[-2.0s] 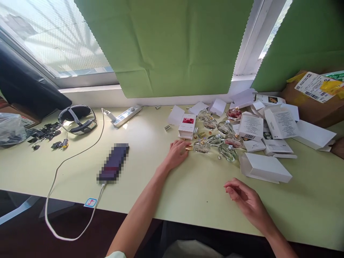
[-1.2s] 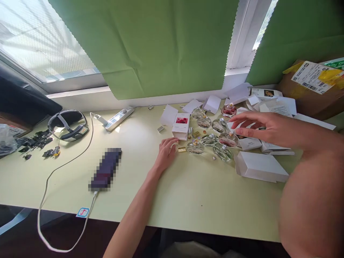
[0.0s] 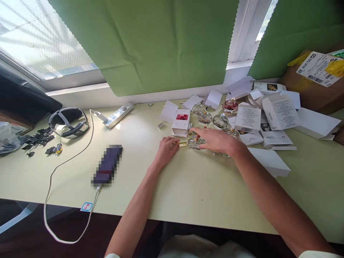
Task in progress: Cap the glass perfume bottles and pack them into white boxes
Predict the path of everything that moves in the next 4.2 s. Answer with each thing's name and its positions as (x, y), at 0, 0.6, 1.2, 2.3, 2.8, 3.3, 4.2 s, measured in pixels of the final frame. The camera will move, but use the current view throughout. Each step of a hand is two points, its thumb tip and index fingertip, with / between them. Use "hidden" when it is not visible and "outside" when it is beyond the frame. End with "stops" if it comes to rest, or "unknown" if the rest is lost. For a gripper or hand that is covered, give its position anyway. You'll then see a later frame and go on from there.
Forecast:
left hand: (178, 145)/(181, 143) (175, 142)/(178, 141) (174, 140)/(176, 140) (196, 133)/(203, 135) (194, 139)/(199, 140) (194, 142)/(199, 143) (199, 135)/(198, 140)
right hand: (200, 146)/(191, 133) (201, 146)/(189, 134) (202, 150)/(189, 136) (215, 137)/(205, 126) (207, 144)/(197, 134) (202, 146)/(200, 144) (203, 145)/(195, 139)

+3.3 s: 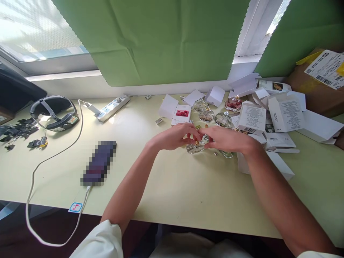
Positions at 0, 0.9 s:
left hand: (195, 142)/(201, 143) (202, 135)/(200, 139)
right hand: (204, 146)/(201, 144) (205, 145)/(197, 137)

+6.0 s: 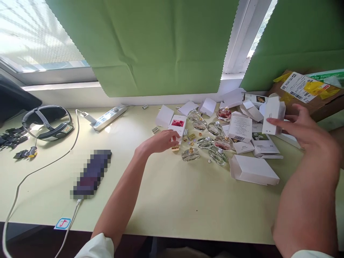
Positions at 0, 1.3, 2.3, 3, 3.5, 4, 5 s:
white box with printed text: hidden (217, 105) (268, 119) stops
white box with green picture and barcode: (240, 127) (240, 127) (240, 127) (240, 126) (221, 100) (211, 104) (277, 109)
left hand: (180, 141)/(181, 139) (198, 130)/(187, 128) (178, 143)/(181, 129) (179, 133)/(175, 121) (215, 143)/(211, 128) (198, 131)/(188, 123) (194, 133)/(195, 125)

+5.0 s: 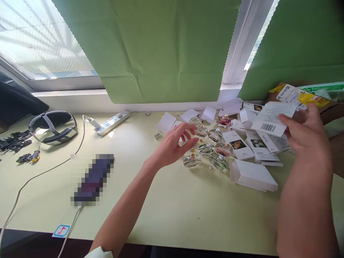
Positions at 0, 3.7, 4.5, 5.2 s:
white box with red rose picture: hidden (177, 130) (209, 125) (217, 125)
white box with green picture and barcode: (274, 118) (272, 125) stops
left hand: (197, 140)/(197, 132) (180, 142)/(173, 128) (196, 147)/(196, 123) (197, 157)/(202, 126)
right hand: (272, 117)/(304, 97) (274, 128)/(280, 124) (213, 122)/(210, 117) (223, 121)/(219, 114)

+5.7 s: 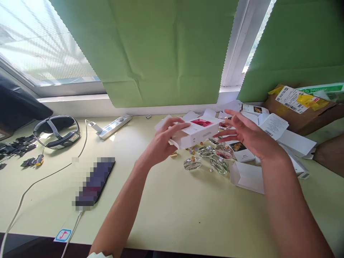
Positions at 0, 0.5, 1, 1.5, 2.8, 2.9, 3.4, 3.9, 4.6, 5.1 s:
white box with red rose picture: (197, 131) (202, 134) (212, 115) (226, 105) (202, 119) (192, 115) (154, 123) (154, 127) stops
white box with yellow flower picture: (240, 150) (240, 150) (240, 150) (240, 150) (240, 150) (240, 150) (240, 150) (236, 143) (213, 151) hidden
left hand: (182, 140)/(190, 125) (195, 153)/(201, 126) (179, 137)/(180, 116) (145, 138)/(147, 133) (189, 133)/(188, 119) (186, 130)/(185, 120) (159, 128)/(154, 121) (159, 128)/(155, 121) (201, 150)/(206, 135) (195, 160)/(195, 143)
right hand: (229, 117)/(223, 109) (215, 124)/(214, 111) (218, 121)/(230, 98) (229, 116)/(248, 94) (211, 122)/(212, 109) (211, 125)/(212, 109) (237, 138)/(240, 129) (228, 143)/(234, 124) (221, 134)/(206, 124) (233, 133)/(232, 109)

